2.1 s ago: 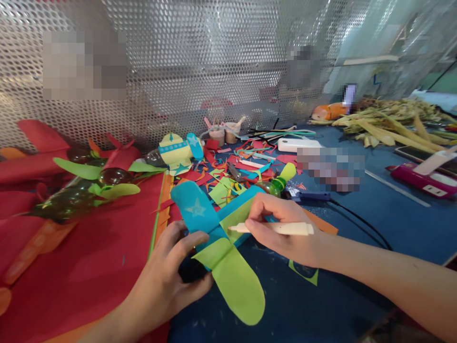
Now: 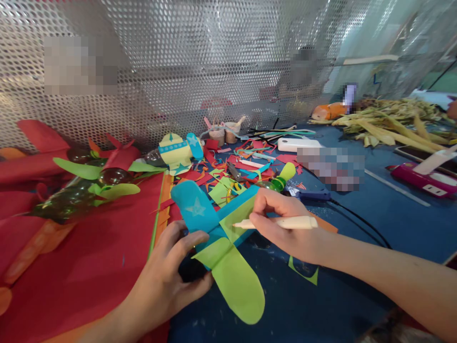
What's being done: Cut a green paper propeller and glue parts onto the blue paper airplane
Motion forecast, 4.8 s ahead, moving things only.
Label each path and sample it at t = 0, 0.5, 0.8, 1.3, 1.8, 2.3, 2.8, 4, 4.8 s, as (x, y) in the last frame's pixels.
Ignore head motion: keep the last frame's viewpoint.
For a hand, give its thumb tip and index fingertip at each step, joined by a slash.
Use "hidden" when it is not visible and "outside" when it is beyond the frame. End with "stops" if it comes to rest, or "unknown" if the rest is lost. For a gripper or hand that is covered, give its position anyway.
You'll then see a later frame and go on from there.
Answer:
right hand: (252, 218)/(269, 224) (252, 217)/(267, 224) (251, 217)/(267, 224) (246, 225)/(262, 230) (246, 226)/(263, 230) (249, 222)/(265, 227) (253, 215)/(268, 222) (254, 216)/(269, 222) (249, 225)/(264, 230)

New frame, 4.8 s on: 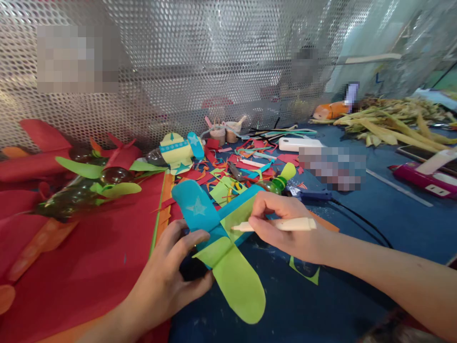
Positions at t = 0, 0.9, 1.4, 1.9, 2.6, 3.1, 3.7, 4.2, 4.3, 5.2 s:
white marker pen: (276, 225) (273, 227) (275, 226) (279, 223) (277, 222) (278, 221) (279, 221) (284, 217) (282, 221) (277, 226)
right hand: (250, 224)/(265, 229) (248, 227)/(263, 230) (250, 225)/(266, 230) (253, 220)/(269, 227) (254, 219)/(269, 224) (255, 217)/(269, 224) (257, 216)/(271, 224) (258, 209)/(270, 217) (253, 215)/(273, 220) (249, 223)/(270, 229)

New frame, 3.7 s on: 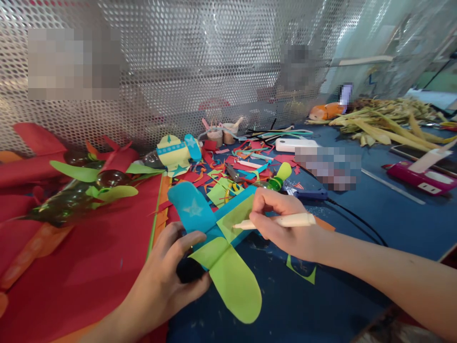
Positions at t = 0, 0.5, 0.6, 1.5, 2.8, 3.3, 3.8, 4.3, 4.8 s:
right hand: (253, 217)/(266, 225) (254, 210)/(266, 218) (249, 216)/(269, 221) (245, 224)/(266, 230) (247, 225)/(266, 230) (246, 224)/(266, 231) (245, 225)/(266, 230) (249, 221)/(268, 228) (249, 219)/(269, 226)

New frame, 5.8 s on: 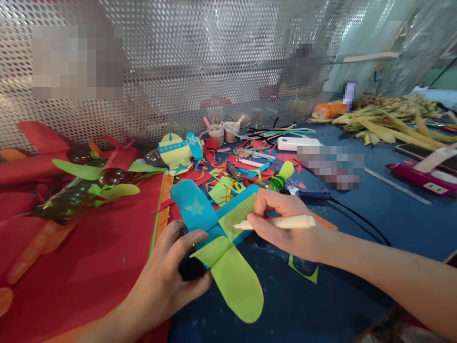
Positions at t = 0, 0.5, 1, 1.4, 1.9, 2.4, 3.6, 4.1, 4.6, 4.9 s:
white marker pen: (276, 223) (288, 213) (284, 212) (282, 214) (282, 214) (281, 215) (285, 212) (282, 214) stops
right hand: (249, 220)/(269, 225) (252, 205)/(270, 209) (251, 207)/(273, 211) (250, 210)/(272, 214) (250, 211)/(273, 214) (250, 211)/(271, 214) (252, 207)/(274, 211) (251, 211)/(271, 215) stops

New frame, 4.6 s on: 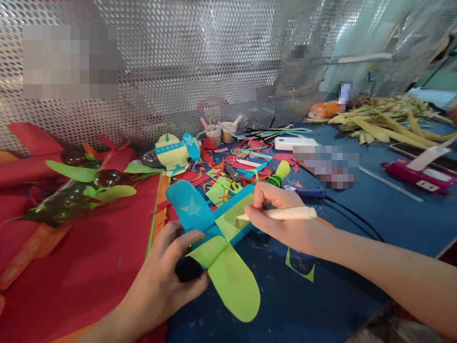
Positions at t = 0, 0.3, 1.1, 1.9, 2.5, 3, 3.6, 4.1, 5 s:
right hand: (247, 213)/(267, 215) (246, 212)/(266, 214) (248, 208)/(258, 213) (249, 208)/(269, 211) (246, 214)/(266, 215) (247, 212)/(268, 214) (248, 210)/(268, 213) stops

